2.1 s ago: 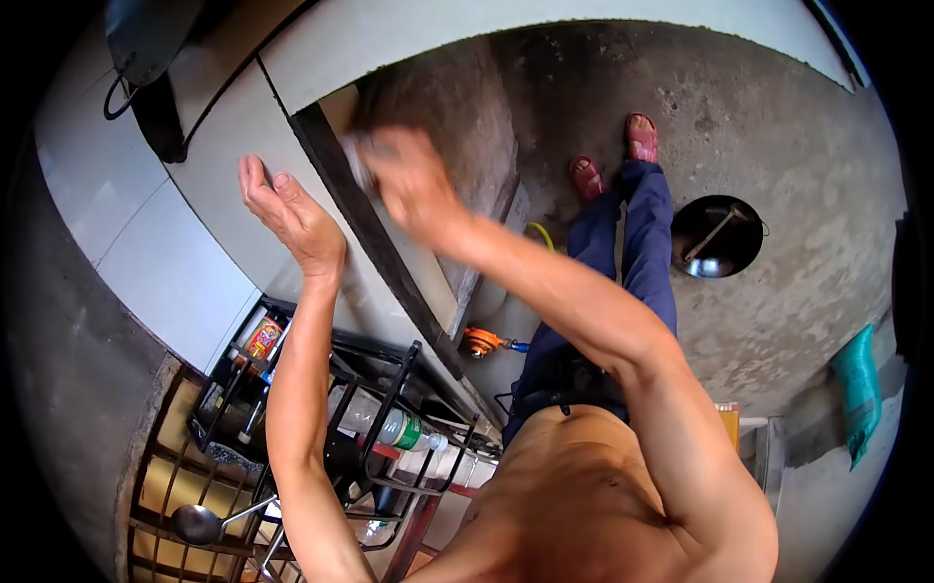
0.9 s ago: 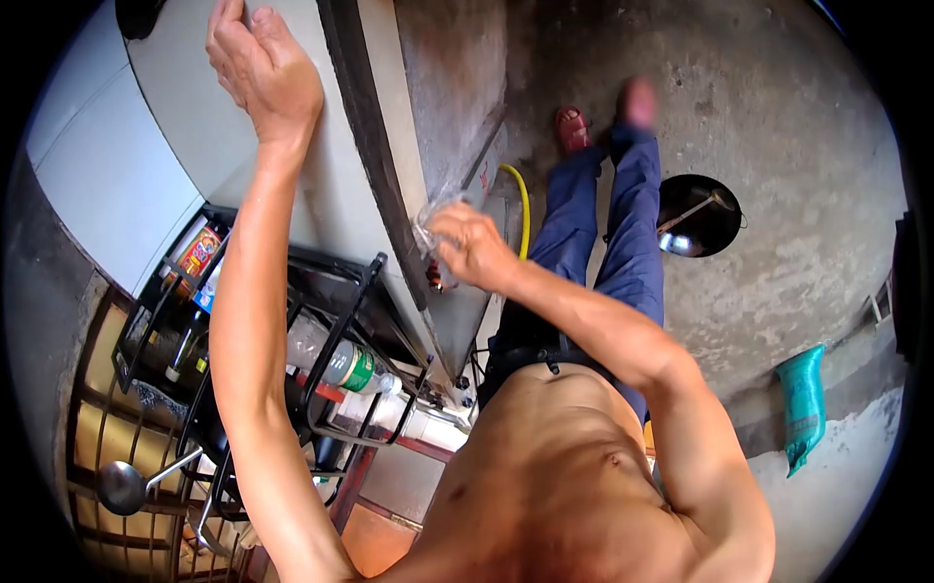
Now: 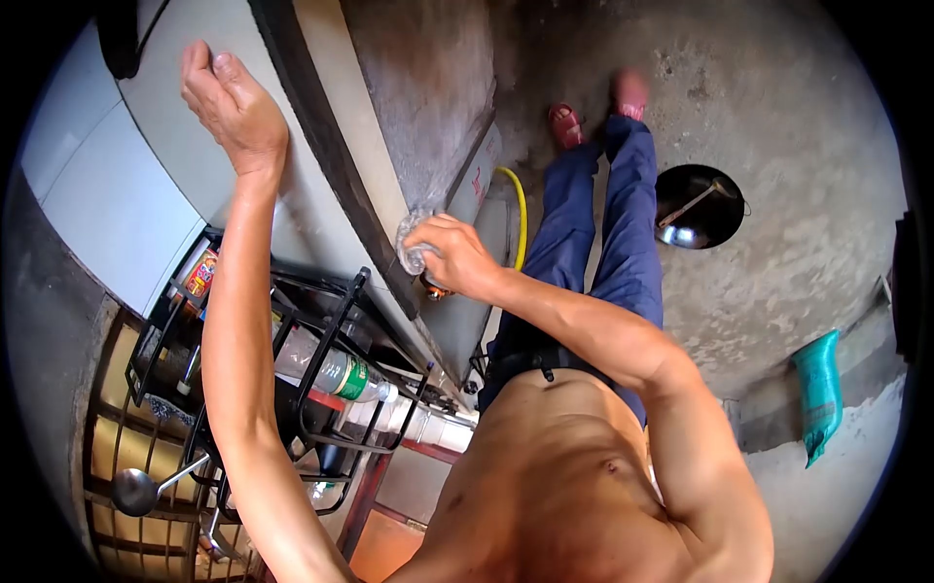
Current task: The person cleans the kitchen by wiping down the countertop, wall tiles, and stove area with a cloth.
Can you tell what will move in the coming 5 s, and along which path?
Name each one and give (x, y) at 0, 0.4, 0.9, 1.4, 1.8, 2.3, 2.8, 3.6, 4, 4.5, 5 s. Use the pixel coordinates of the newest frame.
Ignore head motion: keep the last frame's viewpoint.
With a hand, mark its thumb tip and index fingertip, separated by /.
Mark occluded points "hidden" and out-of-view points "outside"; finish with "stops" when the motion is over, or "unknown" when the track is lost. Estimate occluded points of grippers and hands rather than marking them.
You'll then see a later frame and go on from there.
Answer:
grey cleaning cloth: (413, 242) (321, 44) outside (321, 47) (307, 7) (390, 216) (350, 103) (402, 224) (316, 58) (332, 66) (382, 183)
right hand: (423, 248)/(411, 240) (352, 64)/(338, 47) outside (346, 31)/(338, 28) (334, 32)/(325, 31) (411, 225)/(386, 214) (378, 116)/(348, 105) (418, 225)/(398, 222) (350, 38)/(319, 25) (356, 61)/(323, 50) (405, 196)/(376, 182)

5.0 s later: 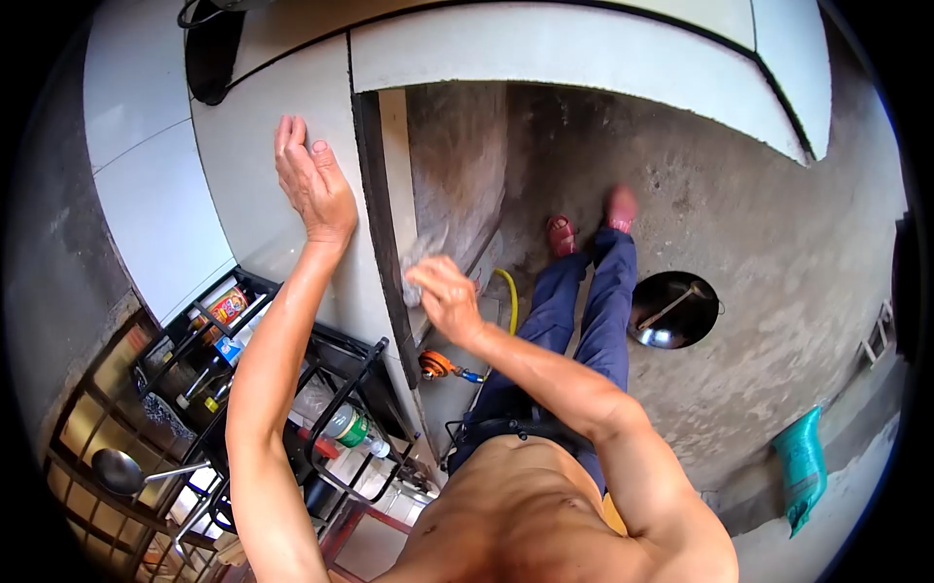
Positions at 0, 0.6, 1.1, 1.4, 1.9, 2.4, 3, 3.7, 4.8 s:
grey cleaning cloth: (414, 274) (548, 339) (281, 395) (286, 320) (256, 208) (270, 248) (215, 240) (143, 135) (158, 203)
left hand: (322, 143)/(304, 120) (295, 259)/(259, 224) (243, 394)/(272, 331) (263, 331)/(269, 307) (243, 307)/(248, 286) (460, 407)/(466, 396) (540, 427)/(549, 418) (514, 403)/(525, 395) (514, 426)/(525, 421)
right hand: (430, 287)/(412, 273) (531, 311)/(520, 295) (207, 369)/(231, 353) (238, 273)/(244, 257) (185, 114)/(179, 72) (308, 288)/(279, 266) (225, 249)/(216, 243) (135, 115)/(135, 117) (154, 212)/(151, 186)

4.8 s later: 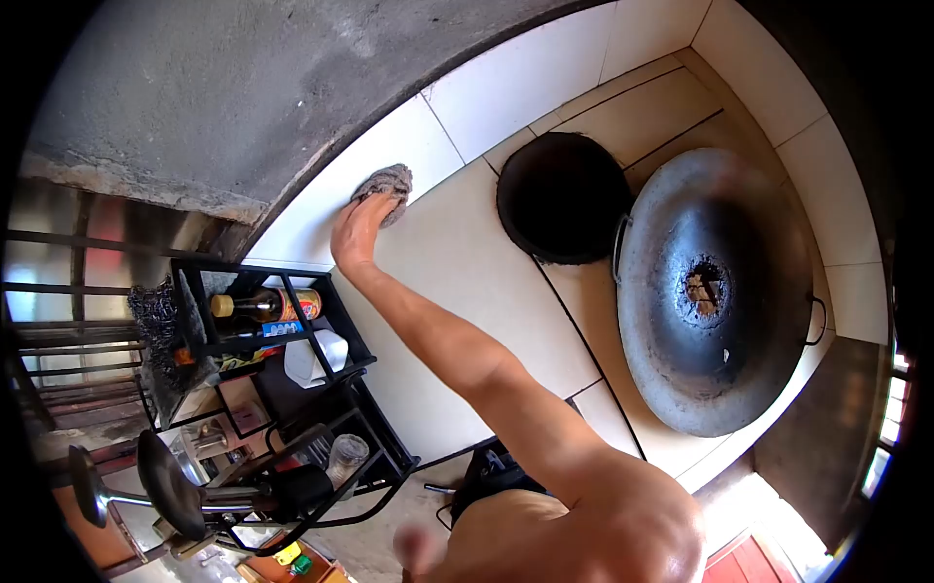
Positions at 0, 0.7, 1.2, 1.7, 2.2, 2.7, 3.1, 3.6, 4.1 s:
grey cleaning cloth: (384, 189) (394, 201) (366, 237) (426, 147) (356, 226) (520, 66) (460, 102) (453, 110) (624, 64)
left hand: (416, 530)/(419, 529) (429, 535)/(426, 535) (433, 538)/(432, 540) (430, 537)/(429, 535) (431, 537)/(426, 534) (417, 521)/(425, 524) (449, 396)/(458, 399) (485, 284)/(474, 260) (500, 259)/(489, 235)
right hand: (368, 183)/(400, 169) (397, 194)/(410, 185) (341, 228)/(340, 229) (428, 117)/(421, 112) (359, 211)/(363, 206) (481, 69)/(528, 45) (448, 102)/(484, 82) (443, 133)/(461, 99) (603, 62)/(606, 62)

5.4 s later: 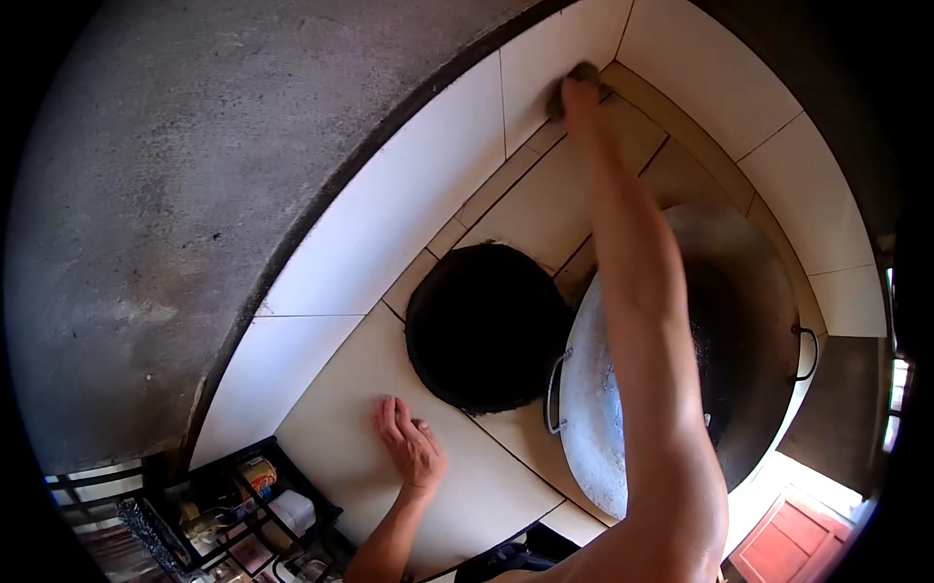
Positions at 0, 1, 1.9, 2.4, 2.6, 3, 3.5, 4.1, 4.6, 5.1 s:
grey cleaning cloth: (579, 85) (570, 82) (512, 83) (489, 110) (338, 260) (358, 248) (447, 154) (435, 218) (439, 213) (389, 266)
right hand: (562, 72)/(564, 73) (558, 65)/(560, 68) (473, 86)/(492, 73) (449, 127)/(498, 104) (327, 263)/(362, 205) (355, 238)/(394, 191) (424, 165)/(439, 151) (411, 219)/(429, 205) (398, 225)/(426, 208) (361, 281)/(385, 265)

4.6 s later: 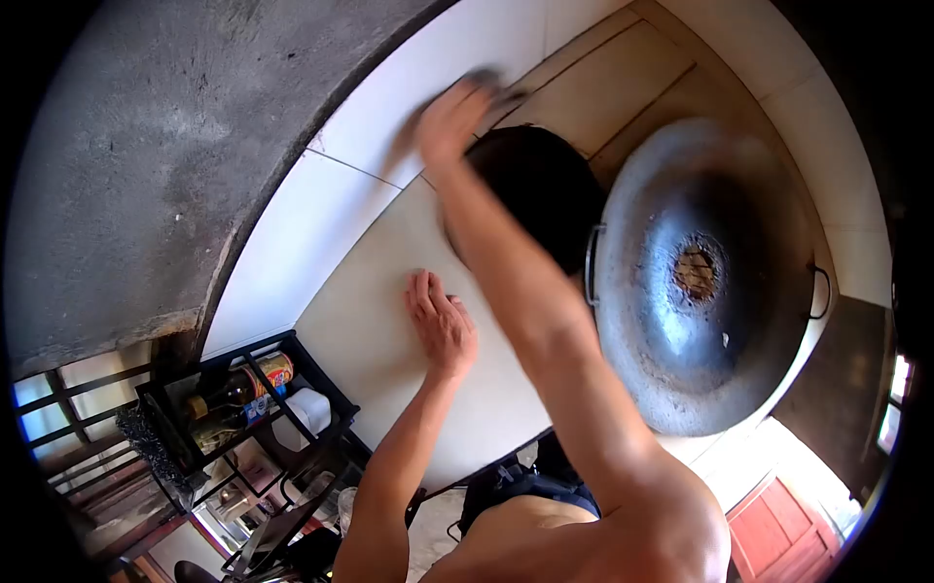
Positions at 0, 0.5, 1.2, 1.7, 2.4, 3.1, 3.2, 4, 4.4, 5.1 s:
grey cleaning cloth: (485, 90) (433, 135) (566, 75) (577, 141) (607, 104) (585, 141) (597, 119) (610, 106) (574, 126) (583, 144)
right hand: (445, 98)/(472, 86) (404, 149)/(429, 133) (562, 99)/(562, 82) (603, 154)/(589, 121) (618, 126)/(600, 91) (610, 153)/(597, 120) (612, 151)/(595, 120) (619, 134)/(605, 110) (591, 148)/(585, 118) (610, 149)/(603, 135)

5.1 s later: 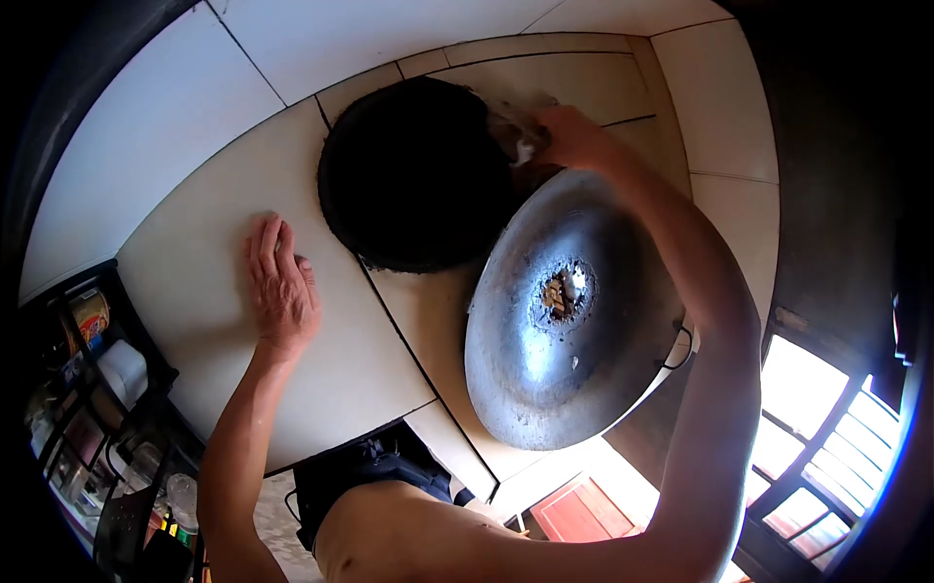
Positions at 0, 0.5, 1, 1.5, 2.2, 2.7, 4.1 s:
grey cleaning cloth: (517, 134) (557, 130) (581, 123) (632, 108) (569, 51) (641, 35) (713, 11)
left hand: (303, 264)/(288, 227) (301, 260)/(288, 223) (308, 256)/(295, 219) (309, 254)/(296, 215) (322, 256)/(306, 220) (320, 257)/(303, 220) (318, 264)/(302, 227)
right hand: (544, 152)/(542, 135) (570, 140)/(570, 124) (594, 138)/(593, 121) (629, 118)/(637, 116) (595, 71)/(593, 64) (661, 17)/(659, 15) (688, 4)/(696, 8)

